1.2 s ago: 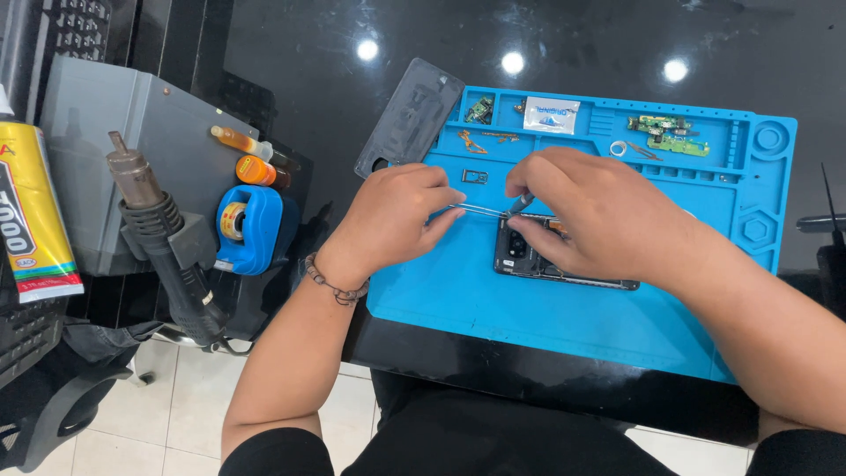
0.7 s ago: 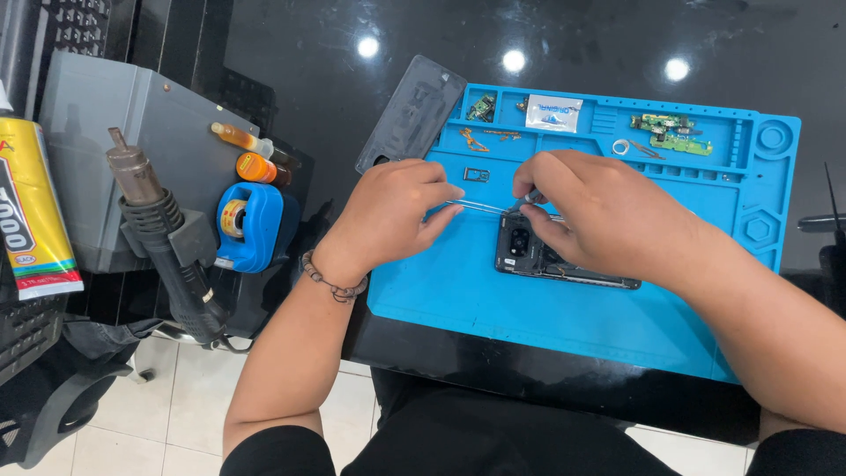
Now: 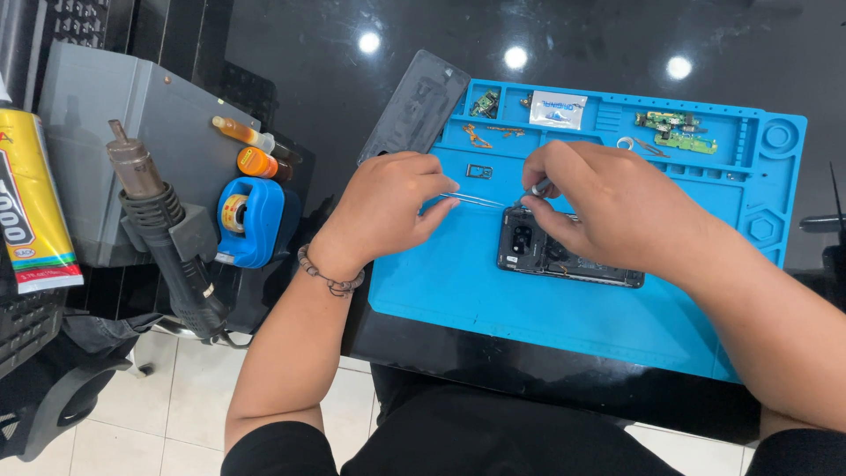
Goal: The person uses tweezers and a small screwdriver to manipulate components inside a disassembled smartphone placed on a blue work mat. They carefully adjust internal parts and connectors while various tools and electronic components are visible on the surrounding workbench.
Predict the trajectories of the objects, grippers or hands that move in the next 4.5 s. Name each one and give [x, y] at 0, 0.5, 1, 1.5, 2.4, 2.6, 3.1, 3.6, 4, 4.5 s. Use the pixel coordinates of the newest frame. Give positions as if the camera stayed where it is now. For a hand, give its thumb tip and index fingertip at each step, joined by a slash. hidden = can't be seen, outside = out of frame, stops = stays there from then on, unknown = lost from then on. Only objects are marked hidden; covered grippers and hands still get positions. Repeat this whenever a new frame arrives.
metal tweezers: [465, 198] [443, 218] [426, 243] [426, 243] [426, 243] [420, 227] [419, 226] [435, 208] stops
small silver screwdriver: [539, 190] [568, 152] [572, 178] [570, 183] [557, 183] [557, 187] [528, 197] stops
left hand: [457, 203]/[453, 193] [438, 215]/[435, 216] [501, 231]/[497, 213] [477, 213]/[462, 230] [441, 210]/[442, 189] [442, 226]/[440, 201] [437, 218]/[425, 221] [451, 214]/[455, 209] [447, 211]/[455, 209] [444, 206]/[452, 206]
right hand: [531, 206]/[538, 185] [555, 153]/[579, 126] [563, 167]/[603, 152] [569, 174]/[615, 168] [541, 194]/[562, 173] [541, 194]/[562, 174] [516, 209]/[523, 187] [515, 200]/[536, 184] [525, 209]/[531, 184] [536, 209]/[529, 191]

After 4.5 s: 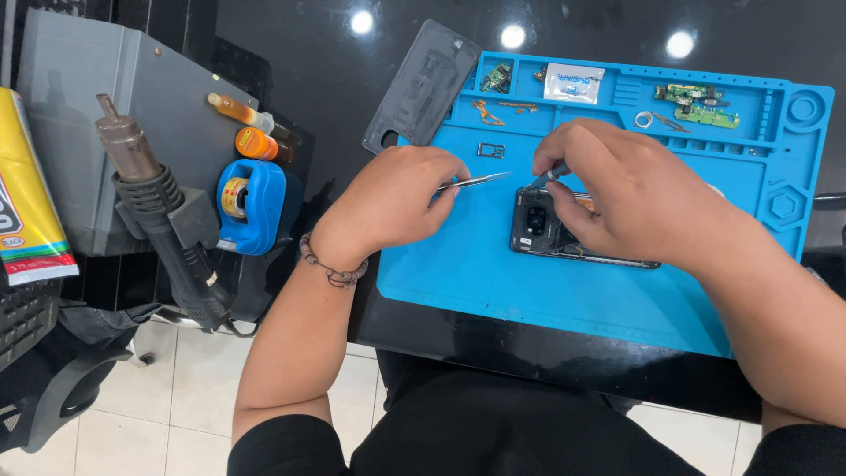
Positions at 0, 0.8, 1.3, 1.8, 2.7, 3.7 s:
metal tweezers: [464, 182] [467, 186] [465, 187] [464, 186] [436, 155] [445, 156]
small silver screwdriver: [553, 173] [557, 171] [555, 171] [558, 170] [553, 132] [538, 136]
left hand: [456, 188]/[464, 187] [467, 197]/[475, 184] [467, 198]/[475, 185] [467, 197]/[475, 184] [450, 161]/[447, 146] [452, 158]/[439, 164]
right hand: [556, 189]/[549, 170] [555, 185]/[556, 164] [553, 186]/[555, 163] [552, 184]/[558, 160] [547, 145]/[563, 119] [531, 151]/[543, 128]

